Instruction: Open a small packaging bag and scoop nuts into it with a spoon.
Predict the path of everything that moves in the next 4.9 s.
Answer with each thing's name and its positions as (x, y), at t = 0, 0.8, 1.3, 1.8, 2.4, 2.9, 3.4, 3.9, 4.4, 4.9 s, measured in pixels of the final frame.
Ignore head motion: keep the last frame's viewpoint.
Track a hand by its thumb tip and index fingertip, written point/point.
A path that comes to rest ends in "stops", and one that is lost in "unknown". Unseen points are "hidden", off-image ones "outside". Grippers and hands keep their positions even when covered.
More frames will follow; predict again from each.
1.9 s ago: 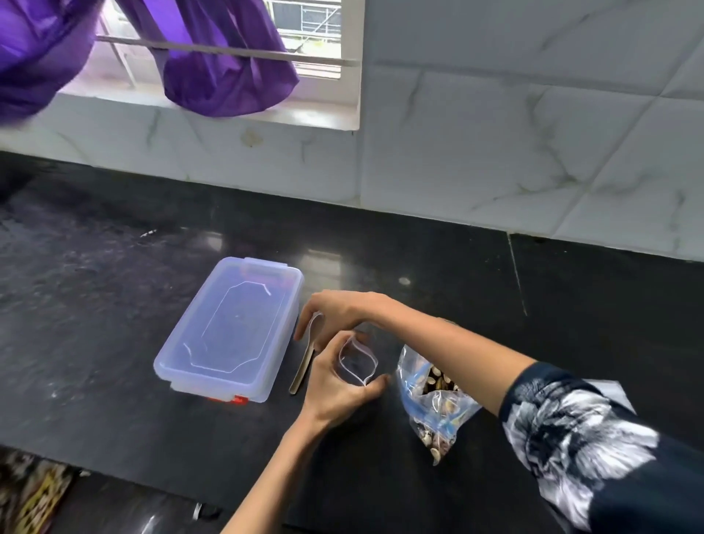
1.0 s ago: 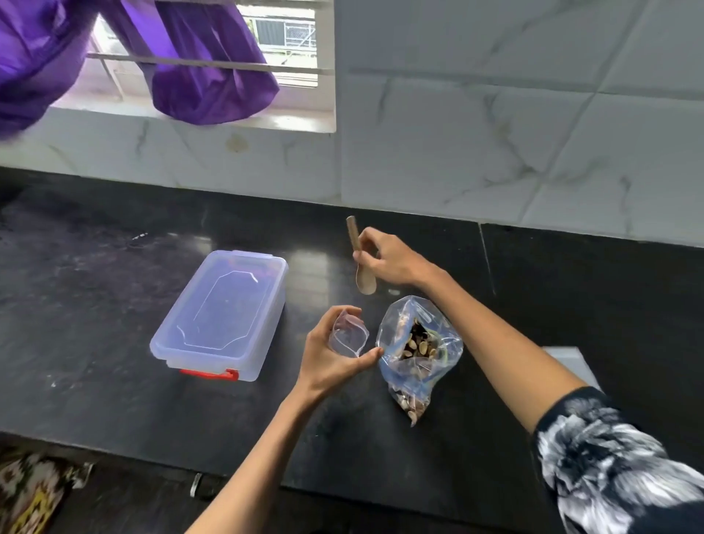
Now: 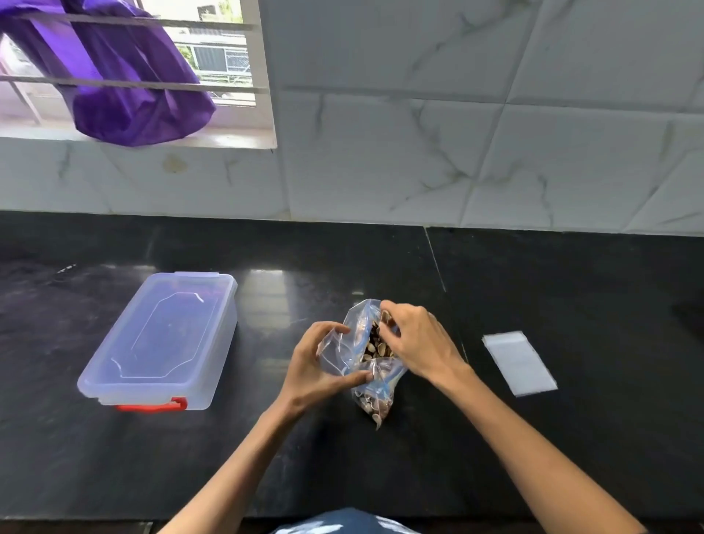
beige spoon: (385, 320) (391, 339) (389, 343) (395, 349) (420, 334) (413, 280) (412, 290) (379, 296) (456, 250) (433, 332)
small clear zip bag: (337, 351) (350, 361) (349, 361) (349, 362) (351, 345) (368, 331) (365, 329) (365, 331) (372, 316) (386, 316)
left hand: (372, 373)/(351, 332) (382, 379)/(363, 343) (380, 375)/(360, 341) (381, 377)/(360, 346) (391, 362)/(370, 321) (398, 345)/(383, 308) (392, 341)/(379, 308) (388, 343)/(378, 308) (398, 324)/(384, 290) (422, 324)/(402, 294)
right hand: (379, 319)/(384, 323) (388, 329)/(389, 336) (387, 333)/(391, 340) (395, 339)/(394, 349) (426, 323)/(422, 329) (422, 263)/(418, 271) (417, 274)/(413, 283) (373, 294)/(378, 293) (466, 240)/(463, 242) (438, 323)/(436, 325)

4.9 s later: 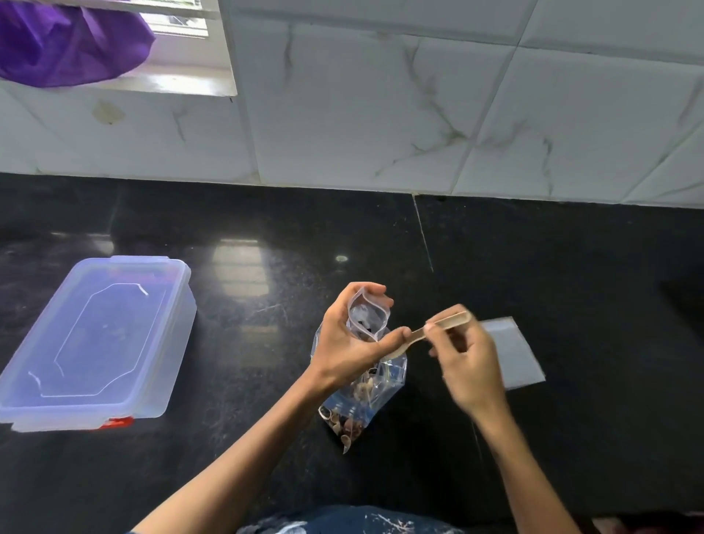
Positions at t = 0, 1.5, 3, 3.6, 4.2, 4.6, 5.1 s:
beige spoon: (420, 334) (402, 347) (401, 328) (368, 358) (378, 357) (382, 352) (398, 334)
small clear zip bag: (366, 316) (349, 306) (325, 293) (310, 315) (309, 314) (313, 313) (333, 310)
left hand: (408, 327)/(386, 290) (388, 324)/(369, 277) (363, 309)/(342, 258) (345, 325)/(327, 281) (344, 324)/(327, 280) (346, 324)/(329, 279) (361, 326)/(348, 278)
right hand: (426, 322)/(424, 327) (408, 333)/(407, 334) (405, 317)/(408, 319) (368, 347)/(372, 348) (379, 348)/(377, 349) (381, 348)/(381, 344) (405, 324)/(401, 325)

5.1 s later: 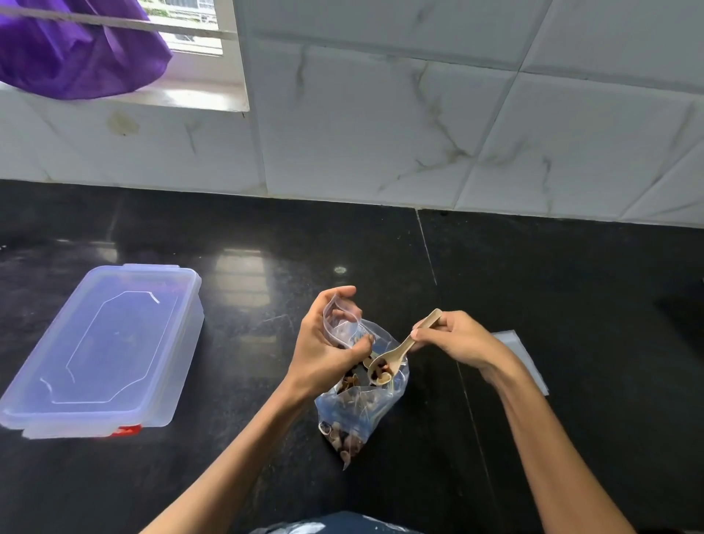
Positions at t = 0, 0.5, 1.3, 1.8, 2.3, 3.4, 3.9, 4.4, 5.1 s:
beige spoon: (405, 346) (404, 268) (377, 316) (429, 323) (401, 359) hidden (384, 365) stops
small clear zip bag: (342, 320) (356, 317) (354, 314) (330, 325) (312, 354) (336, 352) (348, 355) (349, 343) (352, 340)
left hand: (370, 337)/(357, 289) (390, 332)/(374, 291) (386, 334)/(368, 292) (371, 348)/(347, 298) (357, 381)/(330, 325) (387, 396)/(324, 329) (348, 329)/(356, 336) (342, 311)/(350, 322) (347, 320)/(360, 330)
right hand: (412, 336)/(408, 337) (407, 250)/(407, 250) (382, 319)/(377, 306) (441, 312)/(440, 314) (411, 351)/(410, 351) (350, 354)/(351, 357) (354, 337)/(350, 335) (363, 315)/(360, 317) (378, 304)/(370, 316)

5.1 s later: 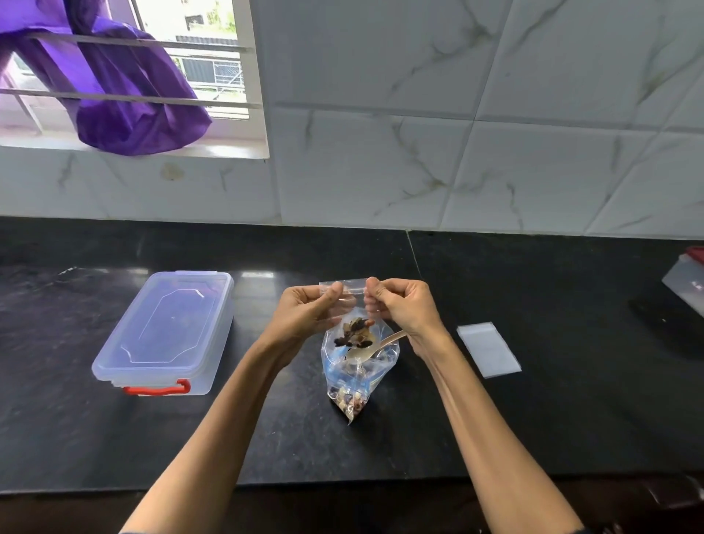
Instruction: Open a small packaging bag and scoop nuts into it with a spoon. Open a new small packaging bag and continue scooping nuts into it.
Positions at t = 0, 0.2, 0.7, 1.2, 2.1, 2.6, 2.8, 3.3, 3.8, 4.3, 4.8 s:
small clear zip bag: (351, 314) (351, 313) (344, 304) (313, 301) (282, 315) (286, 310) (278, 314) stops
small clear zip bag: hidden hidden hidden hidden hidden hidden hidden hidden (487, 348) (488, 346) (439, 295)
left hand: (344, 286)/(354, 297) (338, 284)/(351, 299) (338, 277)/(346, 290) (302, 293)/(307, 297) (267, 307)/(260, 299) (277, 290)/(265, 281) (325, 277)/(315, 268) (480, 332)/(474, 319) (474, 345)/(460, 344) (469, 345)/(466, 344) (419, 273)/(419, 278)
right hand: (367, 280)/(363, 291) (361, 283)/(355, 293) (357, 275)/(350, 284) (332, 298)/(332, 298) (296, 314)/(298, 319) (314, 294)/(315, 297) (354, 282)/(356, 285) (494, 320)/(496, 319) (492, 341)/(501, 342) (508, 336)/(503, 338) (448, 278)/(444, 278)

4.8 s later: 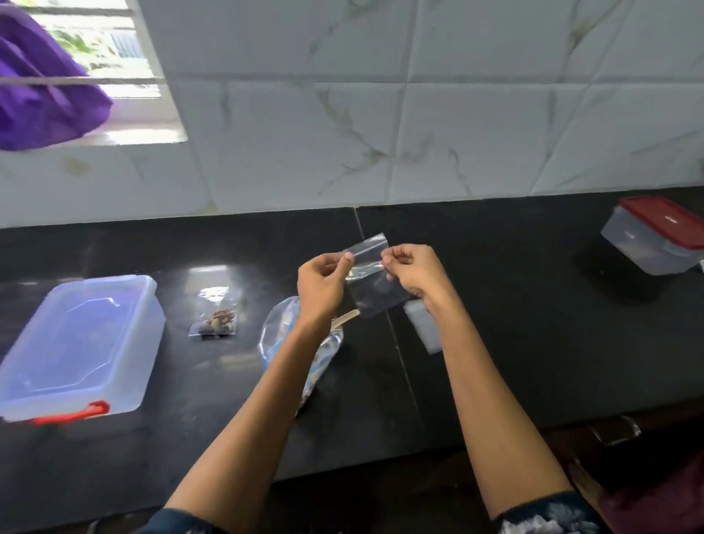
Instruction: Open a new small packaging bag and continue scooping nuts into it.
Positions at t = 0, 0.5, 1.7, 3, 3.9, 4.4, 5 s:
small clear zip bag: (374, 275) (261, 294) (238, 280) (242, 257) (251, 263) stops
left hand: (349, 255)/(351, 260) (244, 283)/(252, 299) (240, 271)/(238, 282) (248, 250)/(239, 251) (240, 257)/(226, 255) (269, 288)/(252, 230) (268, 283)/(240, 233)
right hand: (382, 256)/(380, 256) (275, 279)/(274, 281) (240, 268)/(236, 276) (244, 253)/(242, 262) (251, 270)/(257, 266) (256, 265)/(252, 264) (251, 261)/(258, 253)

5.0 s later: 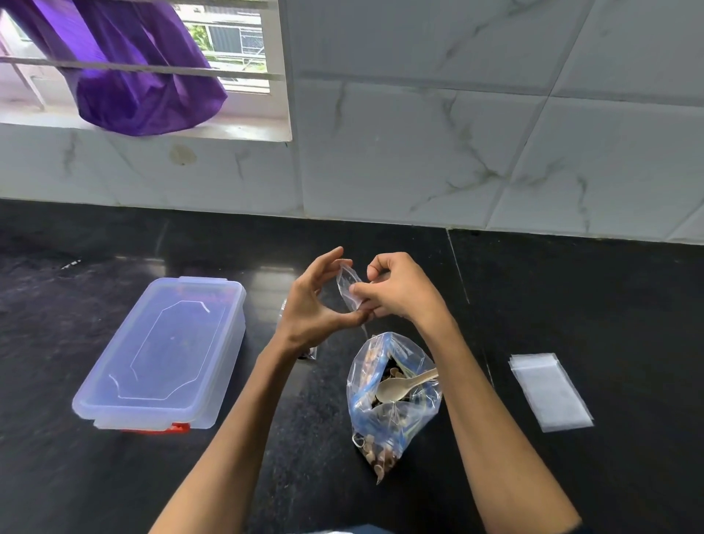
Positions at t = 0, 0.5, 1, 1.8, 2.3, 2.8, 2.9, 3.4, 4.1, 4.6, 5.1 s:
beige spoon: (415, 381) (415, 381) (415, 381) (426, 371) (419, 371) (419, 385) (415, 390) (417, 401) (432, 383) (458, 313) (419, 294)
small clear zip bag: (351, 291) (344, 298) (346, 298) (356, 330) (350, 345) (351, 364) (351, 365) (352, 367) (351, 350) (367, 330) (372, 328)
left hand: (372, 318)/(345, 253) (371, 317)/(355, 262) (370, 311)/(359, 269) (377, 348)/(360, 301) (375, 356)/(349, 317) (378, 362)/(349, 332) (379, 363)/(349, 333) (380, 362)/(349, 336) (387, 349)/(349, 314) (405, 338)/(369, 299) (409, 332)/(374, 291)
right hand: (356, 289)/(368, 284) (359, 288)/(346, 280) (365, 288)/(346, 288) (434, 363)/(434, 363) (423, 370)/(417, 368) (423, 369)/(418, 374) (417, 374)/(411, 377) (416, 385)/(411, 395) (445, 366)/(438, 375) (474, 296)/(463, 307) (423, 276)/(421, 284)

